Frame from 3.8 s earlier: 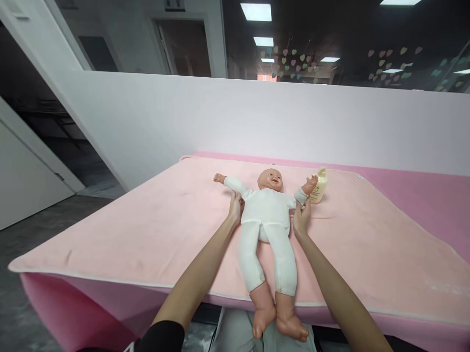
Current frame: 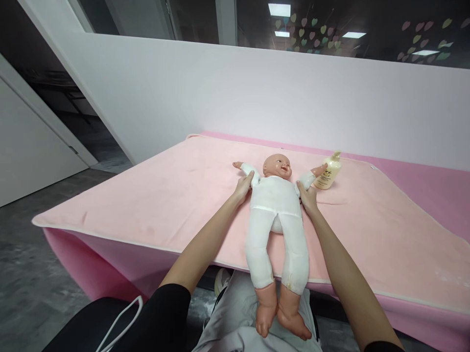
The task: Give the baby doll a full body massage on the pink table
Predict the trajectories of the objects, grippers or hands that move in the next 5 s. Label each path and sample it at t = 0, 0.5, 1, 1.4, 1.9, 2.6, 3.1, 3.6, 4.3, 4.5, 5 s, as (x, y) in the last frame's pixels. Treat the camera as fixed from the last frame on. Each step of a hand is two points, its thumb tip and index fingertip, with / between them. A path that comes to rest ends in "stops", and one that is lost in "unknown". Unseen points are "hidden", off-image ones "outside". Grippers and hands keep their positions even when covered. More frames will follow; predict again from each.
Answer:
left hand: (255, 171)/(257, 178) (260, 183)/(263, 177) (259, 176)/(258, 183) (260, 182)/(259, 176) (259, 184)/(262, 175) (260, 176)/(261, 178) (257, 187)/(261, 178) (260, 179)/(261, 175) (257, 187)/(261, 179) (258, 183)/(261, 175) (260, 176)/(260, 180)

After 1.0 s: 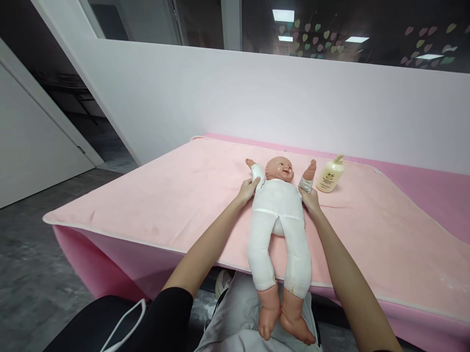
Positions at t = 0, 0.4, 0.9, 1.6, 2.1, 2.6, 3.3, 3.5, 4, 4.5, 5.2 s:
left hand: (262, 178)/(261, 185) (263, 184)/(262, 178) (262, 186)/(265, 177) (263, 178)/(264, 180) (260, 189)/(264, 180) (263, 181)/(264, 177) (260, 189)/(264, 181) (261, 185)/(264, 177) (263, 178)/(262, 182) (262, 178)/(262, 181) (265, 181)/(259, 174)

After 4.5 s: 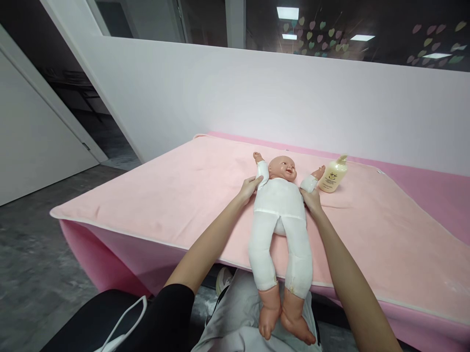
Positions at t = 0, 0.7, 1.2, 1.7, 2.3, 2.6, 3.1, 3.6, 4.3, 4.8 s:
left hand: (264, 177)/(264, 180) (267, 180)/(262, 173) (253, 172)/(248, 172) (244, 172)/(237, 171) (220, 174)/(207, 172) (217, 171)/(207, 166) (264, 186)/(267, 183) (263, 193)/(267, 186) (279, 300)/(256, 255) (279, 294)/(290, 295)
right hand: (299, 189)/(300, 190) (306, 185)/(308, 188) (321, 183)/(326, 182) (327, 185)/(345, 185) (338, 194)/(342, 193) (347, 197)/(351, 194) (303, 191)/(298, 189) (307, 190)/(300, 190) (304, 189)/(317, 184) (317, 192)/(321, 190)

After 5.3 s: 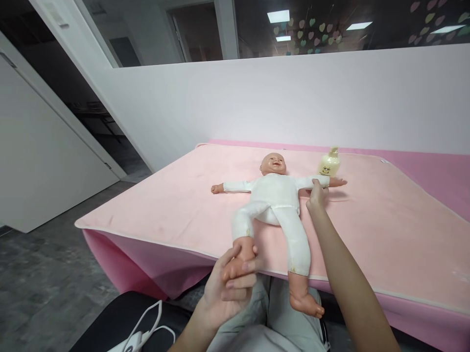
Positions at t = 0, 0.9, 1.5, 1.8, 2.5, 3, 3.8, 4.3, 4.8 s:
left hand: (244, 246)/(252, 251) (252, 273)/(266, 308) (257, 255)/(269, 288) (254, 258)/(267, 295) (250, 213)/(261, 225) (251, 209)/(265, 216) (253, 209)/(263, 218) (271, 240)/(288, 279) (278, 248)/(296, 285)
right hand: (314, 180)/(318, 179) (312, 178)/(309, 176) (305, 177)/(307, 176) (299, 183)/(298, 175) (293, 187)/(288, 173) (292, 186)/(286, 174) (295, 187)/(291, 177) (295, 183)/(294, 177) (295, 182)/(295, 177)

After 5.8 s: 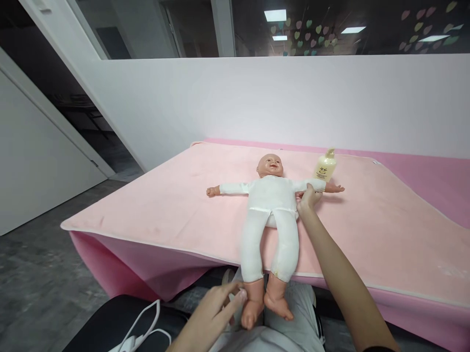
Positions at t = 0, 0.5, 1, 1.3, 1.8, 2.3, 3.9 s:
left hand: (250, 300)/(250, 302) (235, 193)/(244, 192) (245, 169)/(240, 166) (260, 186)/(269, 173) (264, 185)/(268, 174) (246, 172)/(241, 163) (241, 173)/(235, 167)
right hand: (307, 186)/(313, 186) (317, 207)/(316, 207) (267, 293)/(292, 266) (289, 289)/(306, 264) (283, 220)/(285, 211) unknown

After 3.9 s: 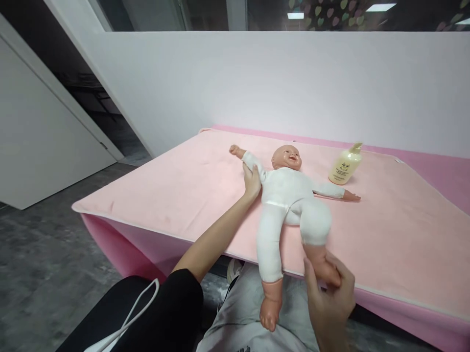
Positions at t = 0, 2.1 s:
left hand: (254, 164)/(247, 157) (260, 165)/(260, 162)
right hand: (309, 264)/(328, 258) (311, 291)/(329, 281)

